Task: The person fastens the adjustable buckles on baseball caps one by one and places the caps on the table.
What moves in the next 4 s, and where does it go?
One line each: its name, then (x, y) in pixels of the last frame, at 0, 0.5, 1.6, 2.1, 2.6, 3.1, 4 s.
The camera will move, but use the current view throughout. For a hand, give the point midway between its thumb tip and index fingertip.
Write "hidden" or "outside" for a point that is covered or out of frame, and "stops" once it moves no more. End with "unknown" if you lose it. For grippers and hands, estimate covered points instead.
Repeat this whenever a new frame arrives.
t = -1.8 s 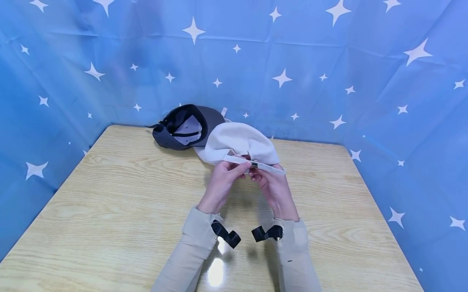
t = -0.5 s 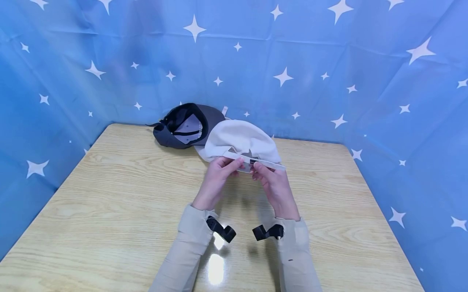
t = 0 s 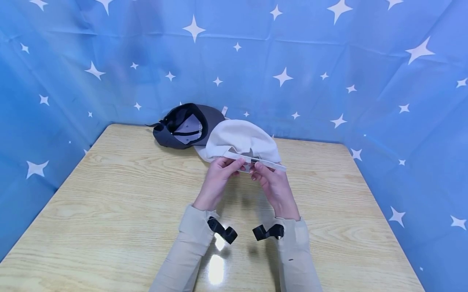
plain white baseball cap: (243, 142) (243, 142) (242, 142) (242, 142) (241, 141) (243, 147) (250, 160)
left hand: (250, 160) (253, 160) (254, 162) (248, 158) (225, 147) (214, 143) (226, 149)
right hand: (262, 160) (263, 162) (264, 163) (264, 163) (278, 151) (285, 154) (285, 160)

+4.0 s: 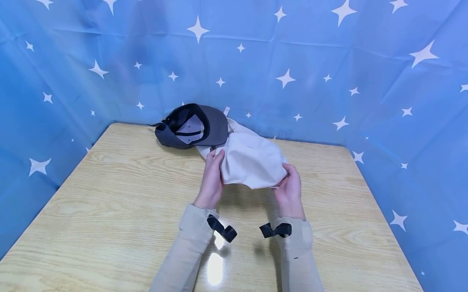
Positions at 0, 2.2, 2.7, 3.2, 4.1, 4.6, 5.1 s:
plain white baseball cap: (252, 161) (285, 165) (287, 162) (286, 164) stops
left hand: (229, 149) (280, 169) (280, 169) (275, 170) (267, 182) (249, 177) (223, 163)

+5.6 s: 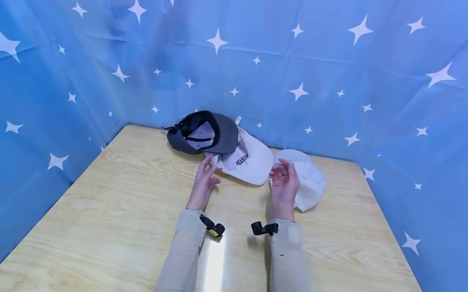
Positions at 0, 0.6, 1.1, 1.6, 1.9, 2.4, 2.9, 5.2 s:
dark gray baseball cap: (202, 132) (202, 132) (198, 133) (193, 134) (191, 132) (207, 130) (230, 132) (238, 166)
left hand: (219, 161) (217, 154) (209, 154) (204, 154) (202, 153) (213, 154) (223, 158) (221, 169)
right hand: (293, 162) (274, 163) (272, 164) (270, 165) (269, 165) (276, 161) (283, 160) (272, 173)

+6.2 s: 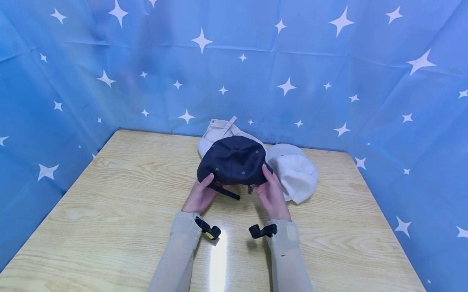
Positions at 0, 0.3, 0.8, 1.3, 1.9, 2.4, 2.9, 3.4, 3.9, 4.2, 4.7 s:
left hand: (221, 171) (222, 172) (234, 178) (248, 198) (244, 187) (234, 178) (235, 179) (243, 182) (243, 181) (240, 178) (246, 189)
right hand: (267, 164) (255, 179) (255, 179) (256, 176) (262, 172) (259, 176) (258, 176) (257, 178) (256, 178) (257, 176) (265, 171)

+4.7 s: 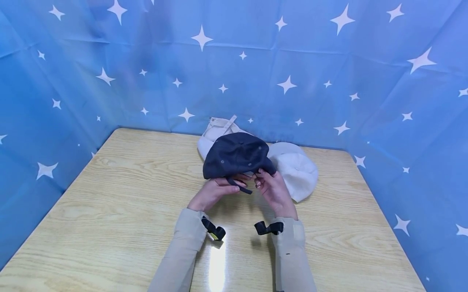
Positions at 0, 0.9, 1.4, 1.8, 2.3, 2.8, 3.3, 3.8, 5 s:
left hand: (247, 188) (243, 170) (245, 169) (245, 167) (243, 164) (245, 163) (246, 165) (248, 166) (230, 160)

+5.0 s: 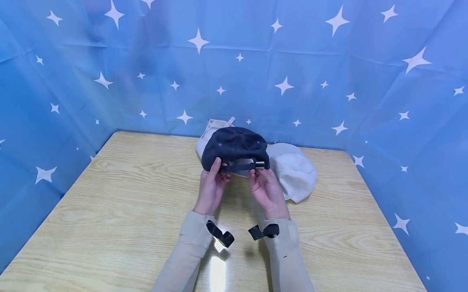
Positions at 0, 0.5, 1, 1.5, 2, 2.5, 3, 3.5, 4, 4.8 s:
left hand: (227, 162) (237, 170) (243, 170) stops
right hand: (264, 167) (263, 167) (261, 169) (259, 169) (256, 167) (258, 167) (258, 167) (258, 167) (255, 168) (254, 169)

